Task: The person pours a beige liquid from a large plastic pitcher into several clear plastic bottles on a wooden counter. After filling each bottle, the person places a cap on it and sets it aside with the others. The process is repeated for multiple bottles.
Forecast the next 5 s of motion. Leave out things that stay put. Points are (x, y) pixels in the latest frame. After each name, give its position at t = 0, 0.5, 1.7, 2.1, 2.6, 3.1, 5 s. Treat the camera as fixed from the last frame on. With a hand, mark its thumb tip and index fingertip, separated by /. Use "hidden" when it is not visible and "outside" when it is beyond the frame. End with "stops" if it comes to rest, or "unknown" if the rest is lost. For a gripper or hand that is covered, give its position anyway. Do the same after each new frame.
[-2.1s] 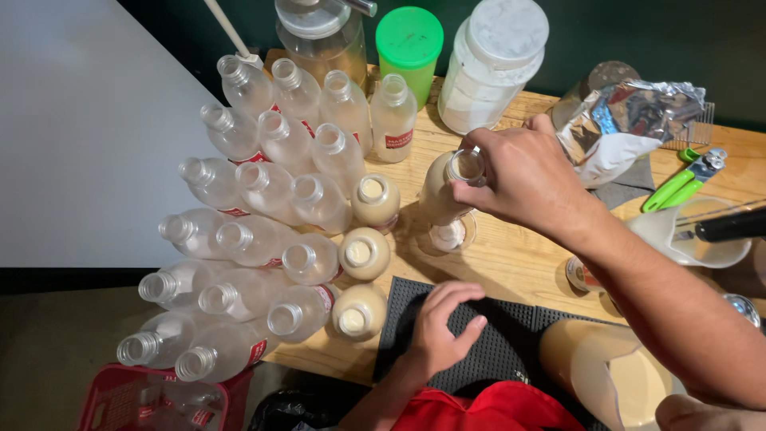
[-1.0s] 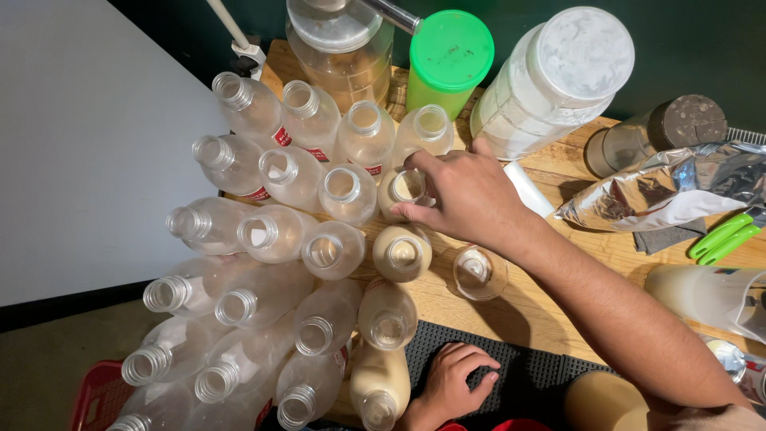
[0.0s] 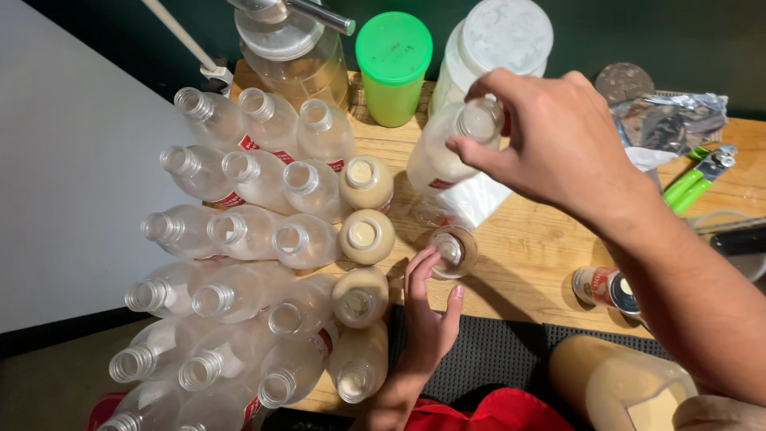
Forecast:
clear plastic bottle with red label: (452, 146) (508, 360) (529, 375) (535, 377) (543, 389) stops
large translucent plastic pitcher: (620, 385) (620, 385) (628, 365) (656, 376) outside outside outside
left hand: (457, 295)/(440, 264) (545, 430)/(526, 378) outside/(549, 387) outside/(550, 389) outside/(566, 406) outside/(575, 412) outside/(576, 408)
right hand: (456, 157)/(481, 120) (530, 418)/(552, 387) outside/(755, 420) outside outside outside outside

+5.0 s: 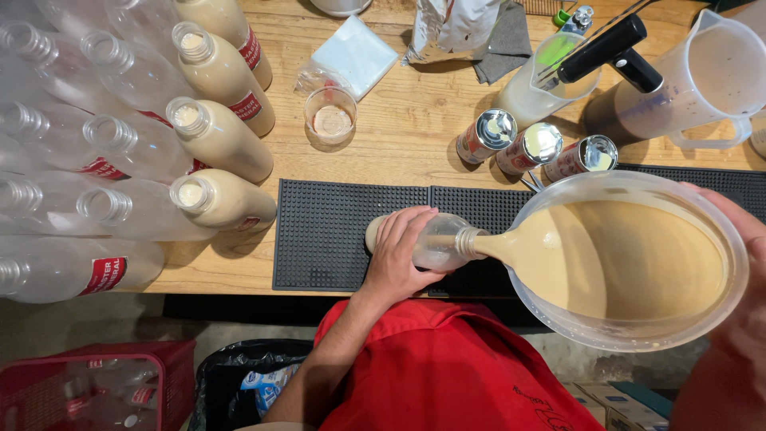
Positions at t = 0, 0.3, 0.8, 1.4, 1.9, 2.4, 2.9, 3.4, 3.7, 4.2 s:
large translucent plastic pitcher: (625, 260) (618, 261) (608, 261) (607, 262) (607, 261) (606, 259) (605, 258) (602, 260) (601, 260) (596, 260)
right hand: (727, 277)/(701, 200) (753, 240)/(675, 200) (740, 244)/(647, 195) (733, 239)/(655, 200) (736, 238)/(651, 197) (735, 239)/(654, 196) (731, 239)/(654, 194) (728, 239)/(657, 193) (723, 239)/(655, 192) (716, 237)/(645, 193)

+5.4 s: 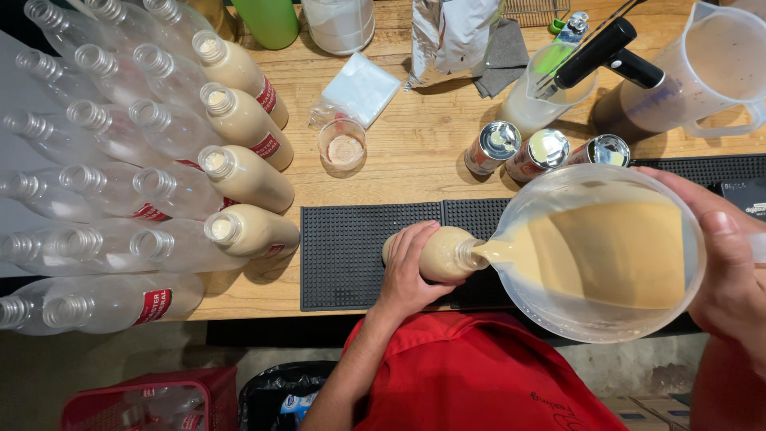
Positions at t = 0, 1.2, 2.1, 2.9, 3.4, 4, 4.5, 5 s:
clear plastic bottle with red label: (437, 254) (407, 252) stops
large translucent plastic pitcher: (596, 254) (565, 266) (534, 259) (538, 250) (550, 247) (524, 242) (512, 239) (495, 250)
left hand: (467, 284)/(439, 234) (394, 286)/(385, 240) (367, 270)/(366, 261) (366, 271)/(365, 262) (367, 271)/(366, 262) (379, 276)/(380, 250) (406, 287)/(383, 241) (417, 284)/(384, 239)
right hand: (716, 218)/(623, 186) (664, 255)/(620, 204) (608, 234)/(562, 195) (602, 224)/(561, 186) (629, 222)/(584, 183) (605, 256)/(565, 213) (601, 267)/(586, 213) (464, 330)/(465, 335)

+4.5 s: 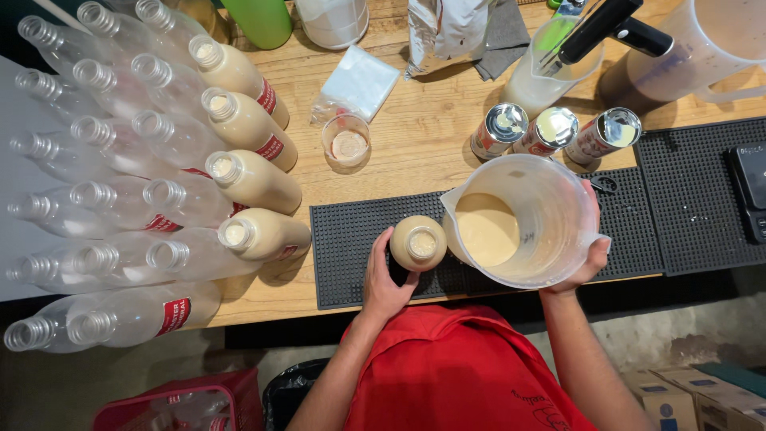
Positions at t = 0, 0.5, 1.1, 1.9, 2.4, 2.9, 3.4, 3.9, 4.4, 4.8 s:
clear plastic bottle with red label: (418, 243) (419, 244) (415, 246) (300, 71) (239, 1) (229, 23) (210, 22) (224, 38) stops
clear plastic bottle with red label: (176, 34) (176, 34) (176, 34) (176, 34) (176, 34) (176, 34) (176, 34) (155, 35) outside (159, 141)
large translucent plastic pitcher: (521, 223) (504, 235) stops
left hand: (418, 278)/(392, 234) (430, 275)/(393, 233) (426, 261)/(421, 223) (305, 74)/(283, 14) (226, 0)/outside (216, 33)/(211, 12) (189, 44)/outside (146, 45)/(137, 5) outside (54, 179)/outside
right hand: (616, 244)/(596, 191) (481, 318)/(482, 323) (416, 260)/(428, 232) (304, 75)/(316, 26) outside (213, 30)/(224, 1) (206, 22)/outside (159, 37)/(148, 7) outside (159, 177)/(147, 70)

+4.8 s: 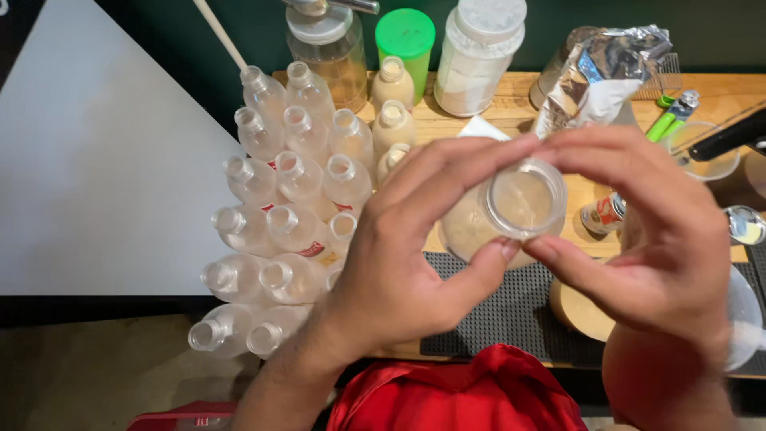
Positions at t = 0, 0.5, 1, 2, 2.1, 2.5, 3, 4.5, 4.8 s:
clear plastic bottle with red label: (500, 213) (525, 321) (516, 311) (503, 312) stops
large translucent plastic pitcher: (634, 309) (634, 309) (634, 309) (618, 303) (625, 306) (628, 307) (648, 319) (676, 331) (664, 328)
left hand: (504, 245)/(526, 149) (537, 347)/(549, 308) (536, 354)/(518, 309) (577, 320)/(563, 280) (582, 313)/(573, 274) (597, 314)/(585, 274) (616, 363)/(588, 303) (521, 353)/(491, 292) (521, 354)/(492, 293)
right hand: (528, 246)/(552, 168) (546, 344)/(548, 310) (543, 342)/(552, 310) (735, 362)/(704, 323) (753, 354)/(712, 310) (737, 335)/(704, 294) (753, 341)/(745, 355) outside/(740, 272) outside/(728, 266)

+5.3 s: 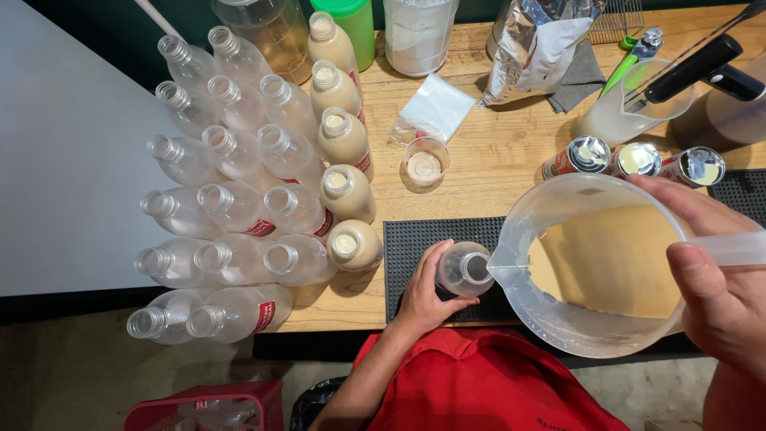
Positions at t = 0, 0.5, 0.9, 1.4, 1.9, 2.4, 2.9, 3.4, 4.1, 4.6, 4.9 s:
right hand: (684, 253)/(642, 192) (665, 251)/(632, 186) (662, 251)/(632, 186) (662, 254)/(628, 186) (661, 251)/(632, 184) (659, 251)/(631, 183) (657, 253)/(627, 181) (646, 252)/(622, 182) (635, 253)/(609, 183) (629, 254)/(608, 183) (627, 253)/(607, 182)

